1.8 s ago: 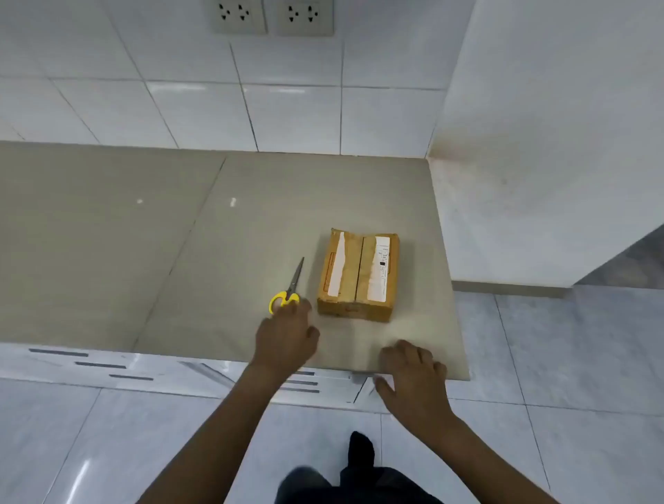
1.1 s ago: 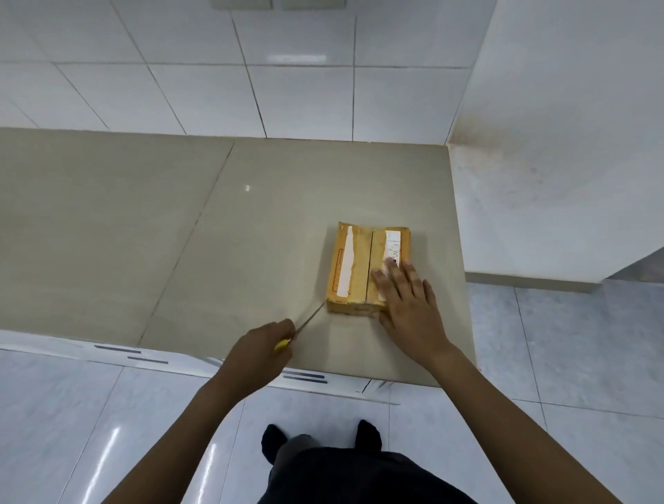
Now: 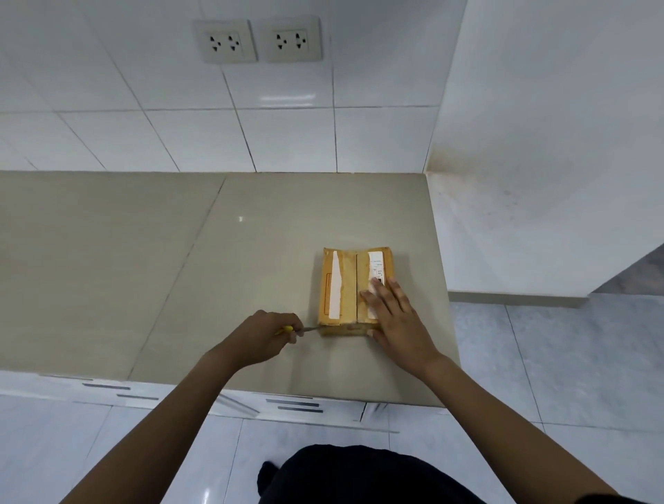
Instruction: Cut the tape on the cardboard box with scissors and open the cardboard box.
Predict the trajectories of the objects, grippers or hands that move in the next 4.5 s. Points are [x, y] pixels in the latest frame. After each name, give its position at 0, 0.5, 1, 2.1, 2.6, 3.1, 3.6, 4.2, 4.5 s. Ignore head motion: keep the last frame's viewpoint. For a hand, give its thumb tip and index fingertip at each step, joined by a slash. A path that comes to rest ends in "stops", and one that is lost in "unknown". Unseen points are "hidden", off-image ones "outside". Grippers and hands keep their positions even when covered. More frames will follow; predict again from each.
yellow-handled scissors: [301, 329] [301, 328] [311, 325] [294, 324] [277, 321] stops
brown cardboard box: [356, 290] [356, 290] [356, 290] [356, 290] [357, 319] [360, 319] [355, 312] [352, 311] [343, 308]
strip of clear tape: [356, 287] [356, 287] [356, 287] [356, 287] [361, 314] [404, 279] [485, 262] hidden hidden
left hand: [290, 333]/[300, 336] [297, 332]/[306, 332] [310, 328]/[317, 326] [292, 335]/[289, 305] [334, 307]/[327, 287] [345, 338]/[354, 283] [375, 345]/[352, 286] [377, 340]/[350, 287] [377, 328]/[341, 284]
right hand: [370, 326]/[365, 290] [371, 328]/[365, 289] [370, 327]/[365, 289] [359, 335]/[351, 321] [374, 311]/[363, 322] [442, 269]/[424, 272] [500, 270]/[486, 264] [456, 291]/[449, 294] [398, 348]/[406, 346]

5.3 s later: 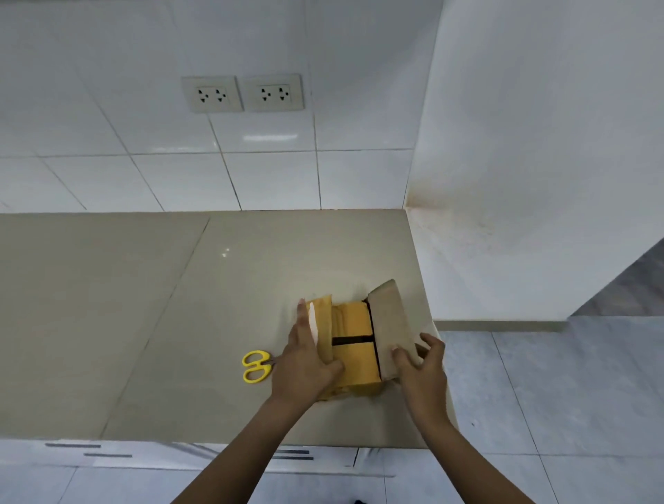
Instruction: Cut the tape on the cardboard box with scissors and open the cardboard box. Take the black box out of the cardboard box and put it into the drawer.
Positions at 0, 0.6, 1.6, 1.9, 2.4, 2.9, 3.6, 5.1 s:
brown cardboard box: [351, 346] [337, 347] [340, 346] [339, 340] [339, 334] stops
small black box: hidden hidden [331, 315] [333, 310] [337, 321] [271, 414] [264, 408] [281, 480]
white drawer: [290, 452] [290, 452] [290, 452] [290, 452] [290, 452] [290, 452] [290, 452] [251, 494]
left hand: [344, 358]/[299, 300] [283, 350]/[261, 322] [334, 396]/[296, 323] [331, 385]/[299, 316] [332, 380]/[300, 311] [251, 434]/[245, 396] [232, 450]/[267, 448] outside
right hand: [395, 345]/[420, 331] [373, 323]/[366, 323] [343, 321]/[347, 293] [352, 328]/[350, 301] [345, 332]/[356, 309] [283, 435]/[304, 408] [274, 414]/[287, 396] [288, 498]/[295, 469]

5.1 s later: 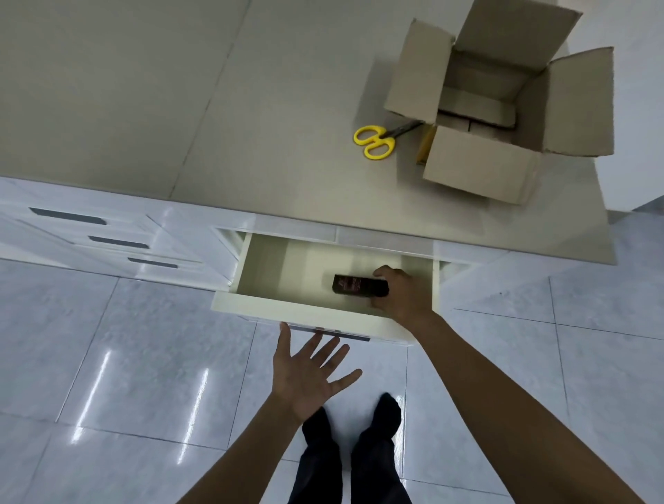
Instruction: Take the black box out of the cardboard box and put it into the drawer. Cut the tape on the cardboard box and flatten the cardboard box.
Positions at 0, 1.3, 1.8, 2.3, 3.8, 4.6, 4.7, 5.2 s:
yellow-handled scissors: [384, 138] [384, 138] [394, 127] hidden outside [401, 122] [416, 107] [416, 107]
brown cardboard box: [491, 104] [491, 104] [501, 82] [489, 85] [478, 66] [485, 54] [485, 54] [489, 58]
white drawer: [327, 294] [345, 255] stops
left hand: [293, 320]/[332, 332] [383, 241]/[393, 259] [386, 153]/[387, 132] [367, 171]/[373, 148] [390, 7]/outside [372, 168]/[376, 144] [395, 143]/[402, 98] outside
right hand: [367, 302]/[373, 280] [468, 216]/[469, 195] [504, 152]/[516, 110] [516, 115]/[507, 116] [507, 57]/outside [525, 24]/outside [532, 14]/outside [538, 39]/[532, 42]

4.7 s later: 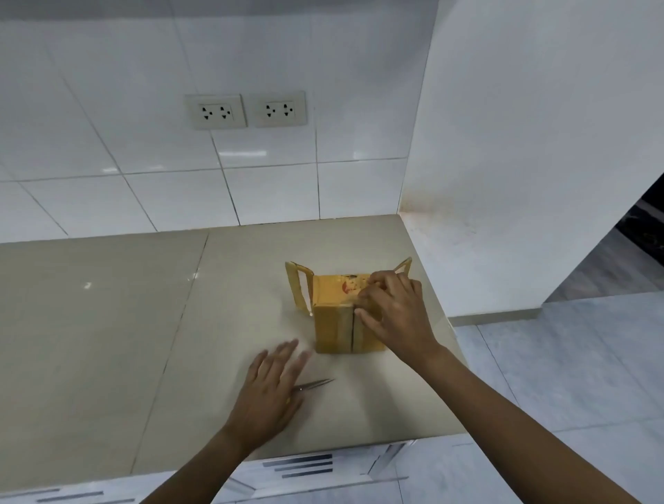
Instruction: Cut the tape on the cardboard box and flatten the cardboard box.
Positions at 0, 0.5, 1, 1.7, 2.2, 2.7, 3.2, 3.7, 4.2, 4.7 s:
brown cardboard box: [349, 312] [353, 311] [338, 279] [316, 326] [320, 325] [326, 326] [333, 321] [326, 320] [330, 322] [335, 264]
strip of clear tape: [351, 327] [351, 330] [368, 316] [420, 311] [469, 360] hidden hidden hidden hidden hidden
left hand: [304, 388]/[304, 351] [344, 295]/[350, 278] [322, 269]/[297, 269] [281, 293]/[271, 318] [285, 297]/[275, 320] [294, 304]/[285, 324] [325, 357]/[293, 304] [336, 323]/[281, 305] [289, 314]/[291, 304] [269, 294]/[286, 261]
right hand: [359, 308]/[364, 295] [364, 327]/[363, 324] [377, 319]/[378, 318] [434, 310]/[452, 309] [463, 386]/[478, 356] [441, 342]/[455, 324] [351, 307]/[374, 288] [343, 309]/[375, 270] [376, 286]/[377, 261] [398, 269]/[390, 246]

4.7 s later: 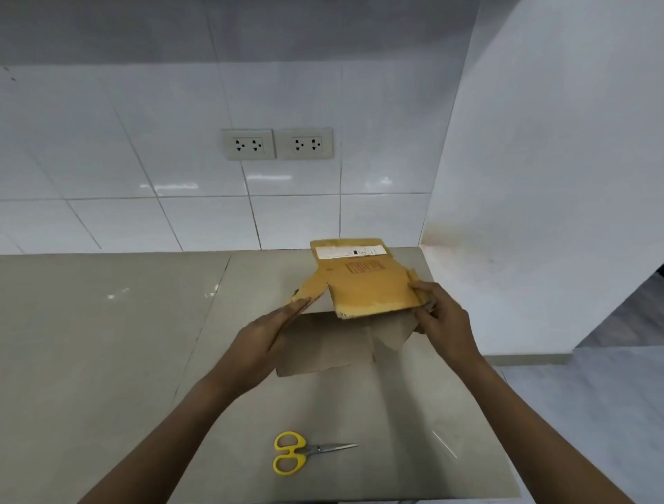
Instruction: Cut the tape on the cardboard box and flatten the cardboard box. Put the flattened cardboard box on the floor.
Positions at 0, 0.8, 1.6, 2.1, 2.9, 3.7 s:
brown cardboard box: [353, 301] [339, 367] [347, 367] [401, 364] [604, 368] [538, 347]
left hand: [284, 328]/[304, 296] [347, 398]/[334, 349] [285, 342]/[278, 358] [333, 323]/[336, 335] [528, 336]/[525, 343] [503, 328]/[503, 336]
right hand: [418, 310]/[410, 286] [356, 380]/[363, 351] [397, 350]/[409, 329] [471, 351]/[476, 336] outside [566, 339]/[565, 336]

